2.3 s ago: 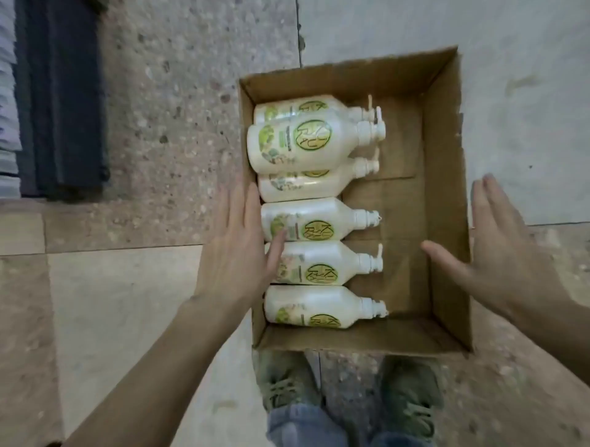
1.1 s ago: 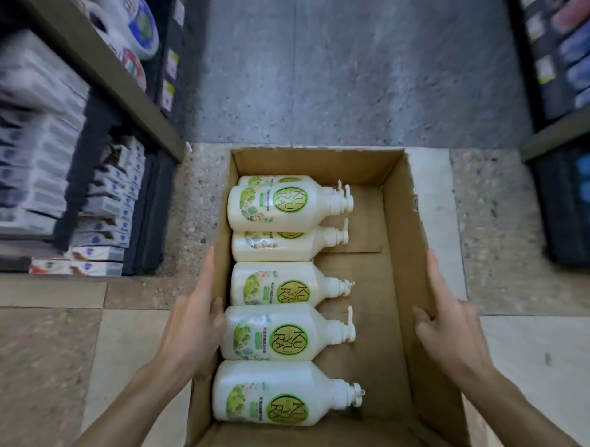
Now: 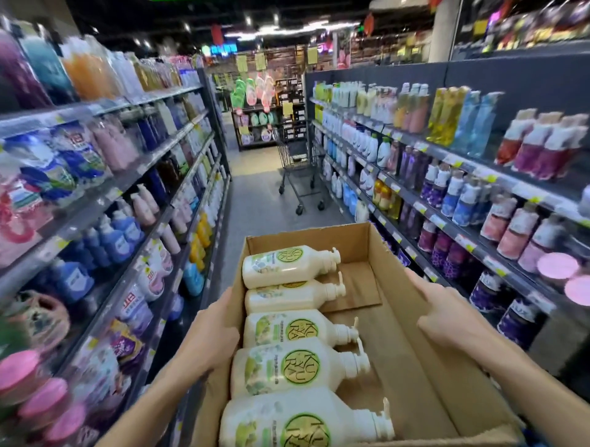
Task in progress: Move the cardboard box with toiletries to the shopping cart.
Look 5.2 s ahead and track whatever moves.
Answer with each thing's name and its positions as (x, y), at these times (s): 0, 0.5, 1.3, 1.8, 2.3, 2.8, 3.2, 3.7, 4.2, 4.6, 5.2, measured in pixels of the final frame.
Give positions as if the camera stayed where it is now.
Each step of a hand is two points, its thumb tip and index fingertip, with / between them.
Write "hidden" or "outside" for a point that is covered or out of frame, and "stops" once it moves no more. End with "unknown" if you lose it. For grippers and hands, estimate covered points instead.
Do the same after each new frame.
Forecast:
open cardboard box: (341, 346) (319, 198) (320, 139) (315, 125) (313, 118) (306, 118) (303, 120) (304, 129) (300, 143) (302, 154) (302, 164)
left hand: (229, 330)/(251, 287) (264, 199)/(266, 181) (286, 134)/(286, 123) (288, 121)/(288, 113) (292, 115)/(291, 109) (286, 117)/(284, 111) (285, 120)/(284, 113) (288, 129)/(287, 124) (288, 142)/(285, 138) (289, 154)/(288, 148) (292, 163)/(290, 159)
right hand: (430, 315)/(400, 259) (369, 189)/(353, 162) (346, 130)/(335, 115) (335, 116)/(326, 108) (330, 107)/(323, 103) (319, 109)/(313, 104) (316, 115)/(313, 107) (316, 125)/(313, 120) (311, 139)/(310, 135) (313, 151)/(312, 148) (314, 160)/(314, 158)

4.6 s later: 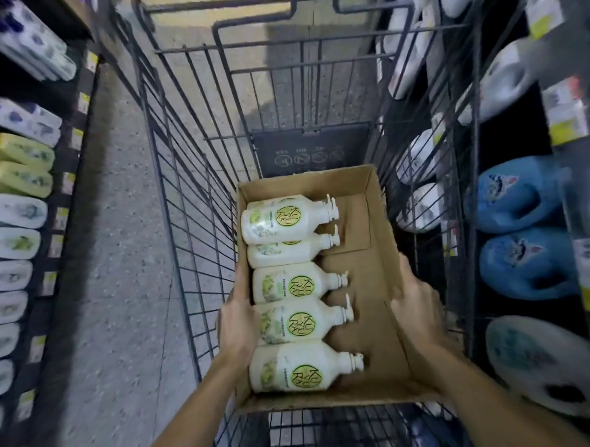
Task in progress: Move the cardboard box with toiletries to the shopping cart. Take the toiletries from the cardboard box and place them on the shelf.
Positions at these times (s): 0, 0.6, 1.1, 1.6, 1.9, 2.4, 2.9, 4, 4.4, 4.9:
white pump bottle with green label: (284, 218) (284, 218) (284, 218) (284, 218) (317, 155) (302, 158) hidden hidden hidden hidden
white pump bottle with green label: (288, 251) (288, 251) (288, 251) (288, 251) (288, 251) (291, 243) (338, 283) hidden hidden hidden
left hand: (246, 310)/(243, 252) (261, 320)/(259, 276) (297, 291)/(295, 283) (303, 243)/(302, 216) (303, 246)/(312, 214) (291, 242)/(292, 211) (319, 261)/(346, 204) unknown
right hand: (398, 298)/(401, 252) (382, 302)/(389, 267) (320, 317)/(320, 310) (302, 255)/(309, 268) (296, 247)/(309, 256) (291, 239)/(316, 266) (316, 285)/(376, 291) unknown

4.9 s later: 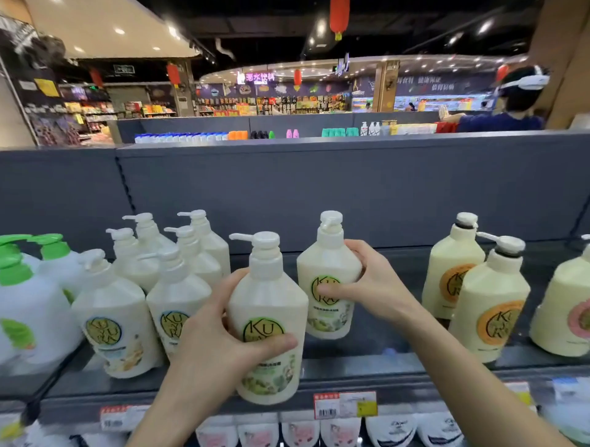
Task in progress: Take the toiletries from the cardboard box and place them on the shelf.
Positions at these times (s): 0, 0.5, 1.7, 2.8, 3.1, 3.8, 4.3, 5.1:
white pump bottle with green label: (266, 329) (270, 304) (292, 293) (301, 264) (299, 267) (300, 264) stops
white pump bottle with green label: (329, 281) (327, 268) (351, 262) (344, 260) stops
left hand: (299, 351)/(265, 271) (298, 332)/(269, 257) (317, 320)/(291, 254) (322, 273)/(294, 233) (317, 275)/(294, 238) (315, 274)/(291, 238) (318, 273)/(295, 238) (328, 338)/(301, 299)
right hand: (321, 293)/(332, 247) (324, 274)/(328, 240) (352, 267)/(349, 236) (382, 382)/(397, 348) (381, 382)/(396, 347) (382, 382)/(396, 346) (382, 382)/(397, 352) (372, 369)/(383, 326)

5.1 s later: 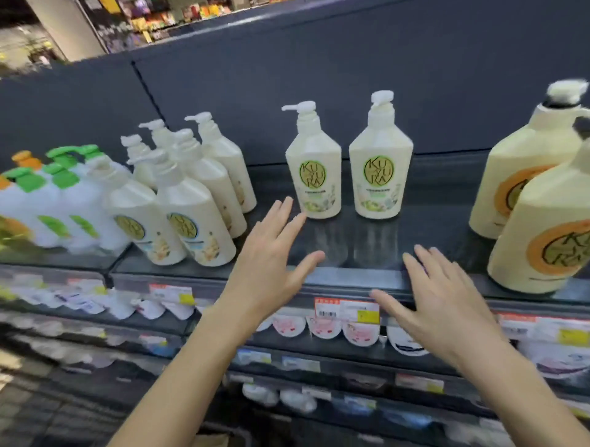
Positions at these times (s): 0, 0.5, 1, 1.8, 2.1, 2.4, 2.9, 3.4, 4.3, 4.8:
left hand: (322, 252)/(302, 211) outside/(65, 417) outside outside outside outside outside outside unknown
right hand: (370, 287)/(403, 244) outside/(185, 373) outside outside outside outside outside outside unknown

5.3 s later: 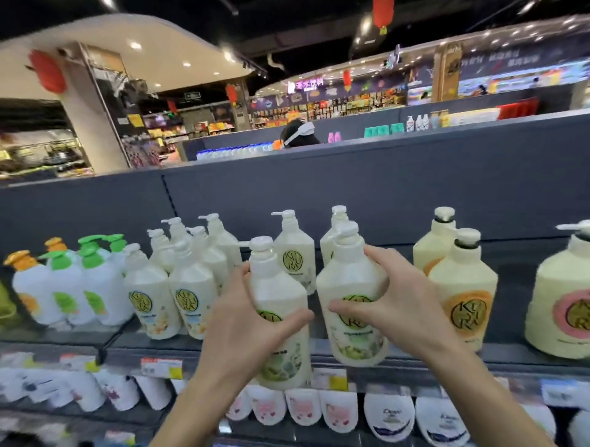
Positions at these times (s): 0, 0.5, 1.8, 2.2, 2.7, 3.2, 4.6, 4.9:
white pump bottle with green label: (277, 320) (265, 294) (289, 285) (293, 276) (292, 274) (294, 268) stops
white pump bottle with green label: (353, 302) (343, 276) (343, 271) stops
left hand: (315, 318)/(269, 268) (297, 296)/(255, 253) (314, 282)/(283, 246) (315, 273)/(282, 242) (315, 275)/(269, 241) (245, 404)/(229, 381) outside outside
right hand: (331, 308)/(348, 252) (328, 277)/(343, 241) (354, 337)/(380, 309) (354, 335)/(378, 307) (359, 331)/(381, 314) (274, 383)/(288, 358) outside outside

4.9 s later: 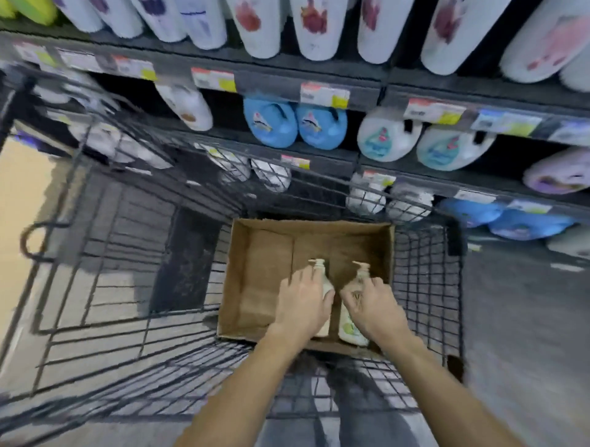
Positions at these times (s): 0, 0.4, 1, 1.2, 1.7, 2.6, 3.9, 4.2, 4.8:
white pump bottle with green label: (318, 300) (318, 300) (312, 299) (322, 275) outside hidden hidden hidden hidden
white pump bottle with green label: (355, 309) (355, 309) (349, 302) (364, 286) hidden hidden hidden hidden hidden
left hand: (329, 300)/(316, 285) (329, 287)/(315, 295) (329, 292)/(305, 264) (342, 278)/(319, 236) unknown
right hand: (345, 287)/(361, 281) (343, 289)/(376, 284) (333, 295)/(367, 280) (341, 279)/(383, 262) unknown

